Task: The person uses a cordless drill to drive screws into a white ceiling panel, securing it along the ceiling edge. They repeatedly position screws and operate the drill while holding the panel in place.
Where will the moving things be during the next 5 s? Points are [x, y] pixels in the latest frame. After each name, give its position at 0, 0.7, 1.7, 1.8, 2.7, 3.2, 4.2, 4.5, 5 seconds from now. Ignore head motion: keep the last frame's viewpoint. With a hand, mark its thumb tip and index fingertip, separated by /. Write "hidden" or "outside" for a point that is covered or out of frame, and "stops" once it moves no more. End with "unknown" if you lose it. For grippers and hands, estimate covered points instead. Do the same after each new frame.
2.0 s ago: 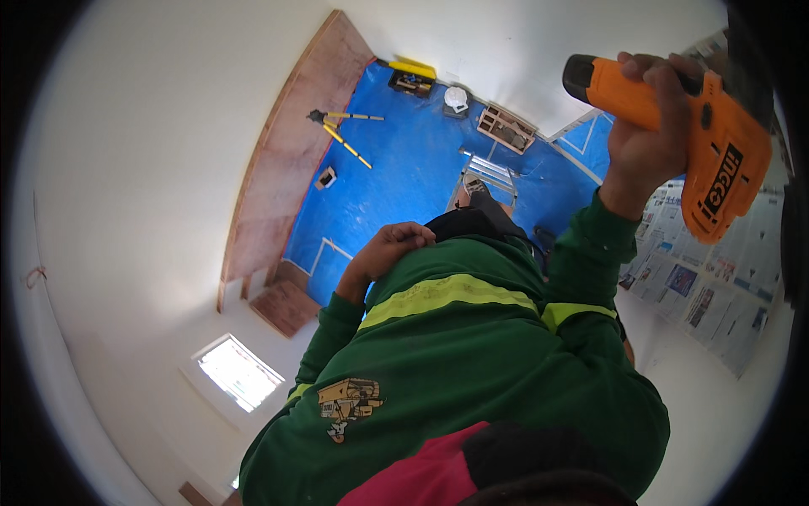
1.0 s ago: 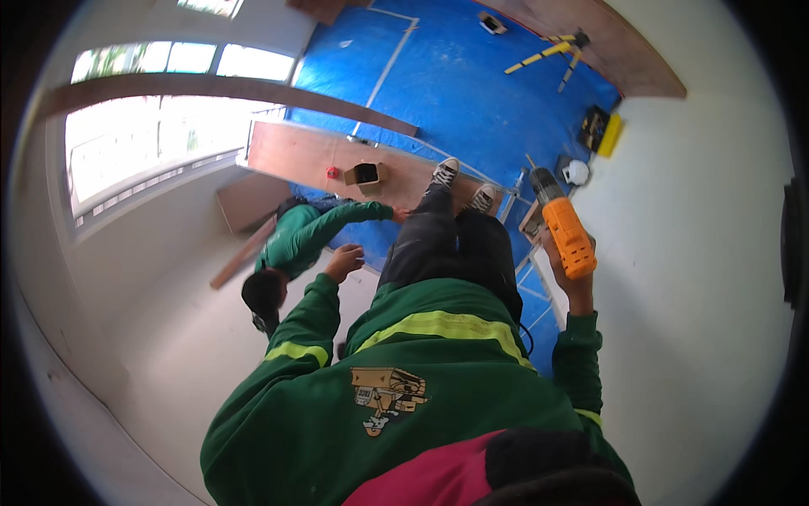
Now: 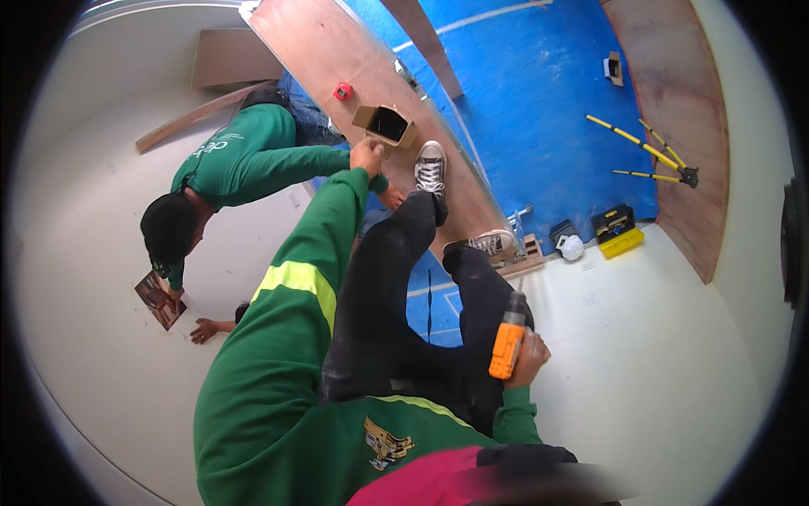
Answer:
orange cordless drill: [509, 338] [516, 348] [502, 343] [500, 339] outside outside outside outside outside
left hand: [380, 146]/[376, 142] [390, 127]/[383, 121] [376, 136]/[377, 141] [372, 152]/[373, 158] outside/[605, 498] outside [621, 488]/[607, 483] [565, 478]/[586, 469] outside/[585, 501]
right hand: [516, 339]/[524, 330] [518, 341]/[529, 338] [508, 342]/[517, 335] [504, 341]/[514, 332] outside outside outside outside outside

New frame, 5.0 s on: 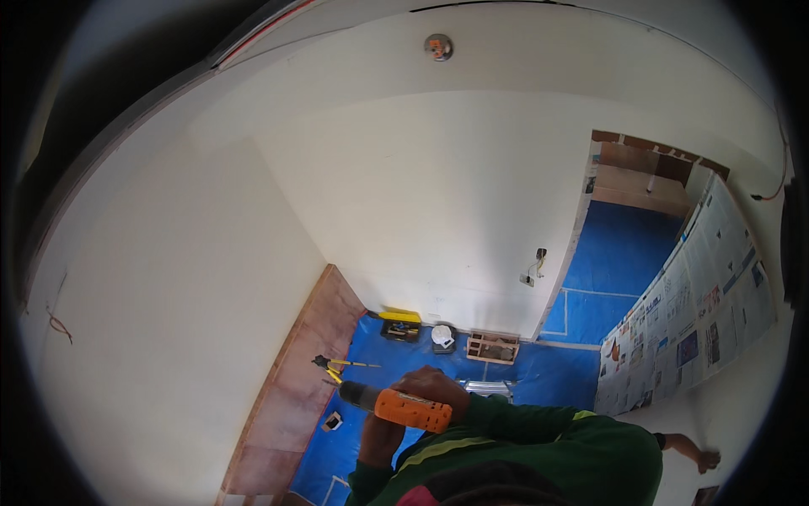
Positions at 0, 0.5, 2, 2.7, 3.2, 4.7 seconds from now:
orange cordless drill: [398, 406] [402, 393] [483, 270] [497, 174] [464, 84] [461, 75]
small black screw: hidden hidden [436, 192] [457, 83] [441, 19] hidden
left hand: [384, 400]/[395, 391] [420, 396]/[413, 378] [424, 181]/[437, 189] [456, 86]/[457, 91] [440, 21]/[437, 26] outside
right hand: [403, 408]/[388, 394] [416, 388]/[405, 374] [459, 284]/[466, 268] [471, 180]/[472, 169] [447, 78]/[440, 78] [448, 70]/[439, 69]

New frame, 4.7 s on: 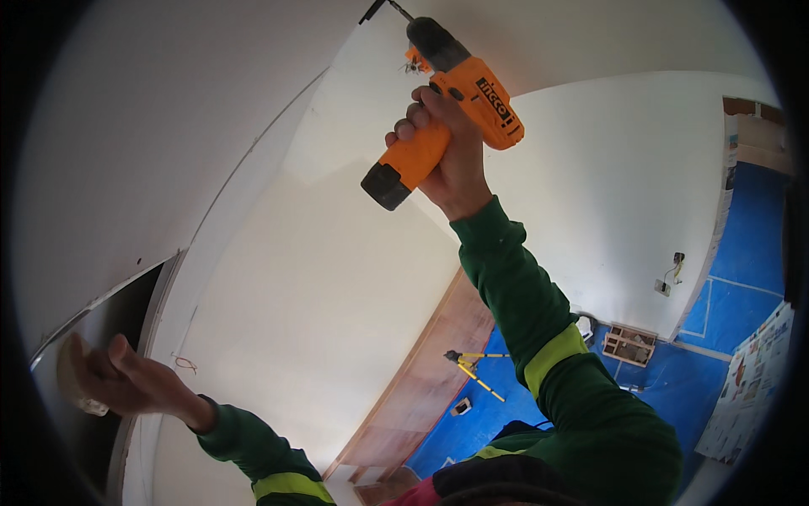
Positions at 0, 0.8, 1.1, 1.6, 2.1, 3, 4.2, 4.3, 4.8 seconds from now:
orange cordless drill: [460, 91] [458, 88] [459, 89] [458, 92] [456, 91] [453, 88] [460, 91] [460, 92] [446, 81]
small black screw: hidden outside outside outside outside [382, 1] outside [389, 1] outside
left hand: [108, 329]/[86, 336] [97, 258]/[74, 268] [117, 258]/[86, 266] [106, 270]/[91, 263] [97, 295]/[82, 285] [106, 292]/[77, 292] [88, 317]/[78, 289] [85, 323]/[76, 289] [93, 308]/[74, 299]
right hand: [430, 97]/[422, 98] [424, 97]/[414, 98] [426, 98]/[417, 101] [420, 103]/[423, 110] [419, 109]/[424, 111] [412, 106]/[419, 109] [417, 109]/[424, 112] [416, 109]/[423, 112] [411, 102]/[413, 104]

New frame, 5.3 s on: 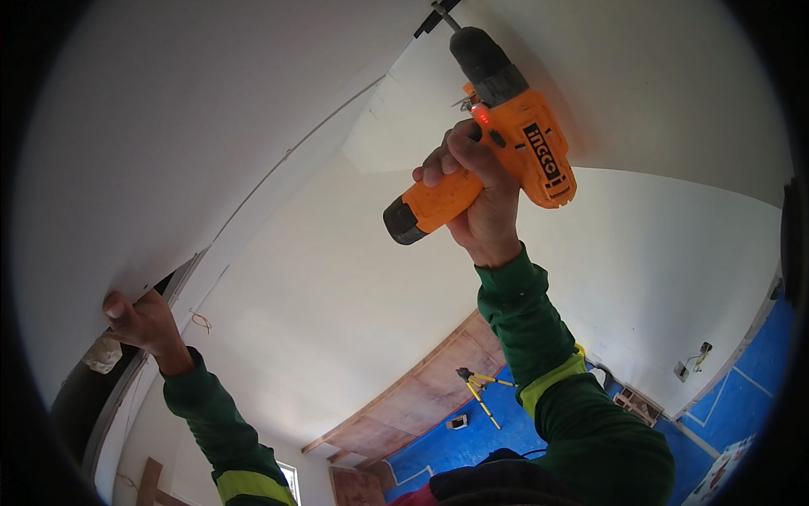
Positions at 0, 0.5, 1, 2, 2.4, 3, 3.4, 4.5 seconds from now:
orange cordless drill: [513, 126] [508, 118] [511, 124] [532, 147] [565, 266] [535, 378] [523, 452] [471, 480]
left hand: [104, 301]/[100, 260] [113, 275]/[104, 254] [113, 283]/[106, 264] [126, 257]/[108, 261] [117, 242]/[109, 249] [154, 215]/[146, 215] [436, 402]/[432, 410] [467, 470]/[470, 473]
right hand: [459, 139]/[467, 148] [454, 133]/[457, 127] [452, 144]/[461, 129] [474, 162]/[487, 132] [506, 282]/[522, 250] [473, 381]/[487, 356] [469, 452]/[489, 431] [432, 491]/[442, 479]

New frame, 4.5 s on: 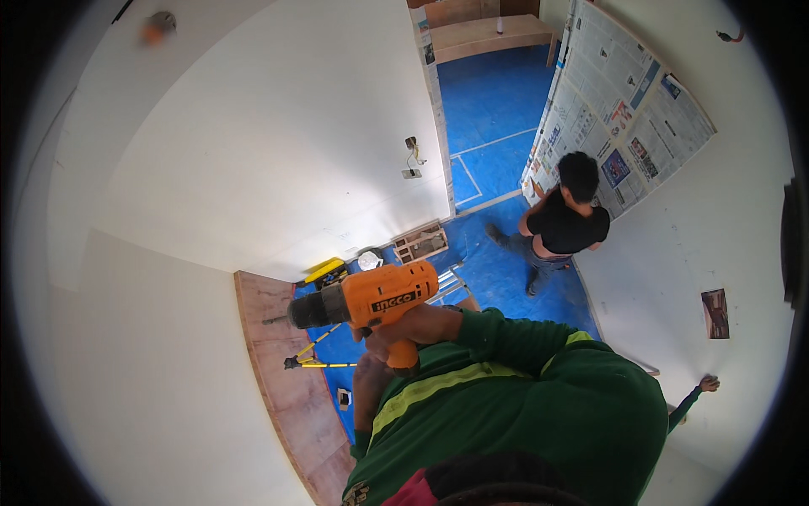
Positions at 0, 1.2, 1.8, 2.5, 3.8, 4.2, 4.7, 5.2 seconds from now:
orange cordless drill: [370, 300] [360, 298] [371, 289] [359, 285] [357, 183] [340, 123] [277, 74] [261, 72]
left hand: [375, 354]/[381, 353] [344, 348]/[354, 341] [289, 327]/[301, 316] [245, 319]/[255, 310] [161, 52]/[212, 42] unknown
right hand: [373, 347]/[360, 336] [367, 343]/[356, 334] [370, 335]/[359, 323] [360, 329]/[348, 315] [302, 219]/[299, 191] [231, 177]/[232, 130] [156, 163]/[151, 97] [141, 166]/[139, 109]

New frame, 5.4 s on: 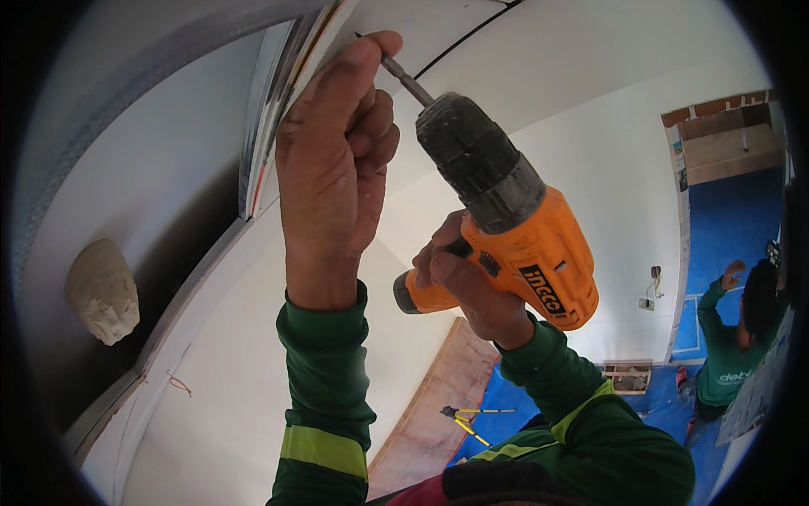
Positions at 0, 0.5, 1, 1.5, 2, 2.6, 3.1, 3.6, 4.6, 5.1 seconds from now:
orange cordless drill: [516, 243] [512, 242] [507, 238] [505, 232] [510, 222] [508, 214] [508, 210] [517, 210] [657, 279] [626, 293]
small black screw: [360, 37] [373, 46] [383, 43] [386, 38] [385, 33] [384, 30] [388, 28] [395, 25] [360, 28] [342, 30]
left hand: [356, 47]/[397, 43] [357, 108]/[313, 96] [339, 96]/[286, 90] [334, 94]/[281, 96] [336, 93]/[280, 96] [339, 94]/[285, 98] [342, 91]/[289, 96] [348, 90]/[292, 96] [519, 377]/[525, 381] [519, 338]/[528, 341]
right hand: [437, 265]/[446, 233] [433, 260]/[442, 235] [424, 251]/[432, 240] [424, 237]/[428, 236] [422, 227]/[430, 230] [426, 212]/[433, 213] [429, 207]/[434, 211] [444, 200]/[451, 193] [605, 270]/[617, 256] [577, 293]/[586, 278]

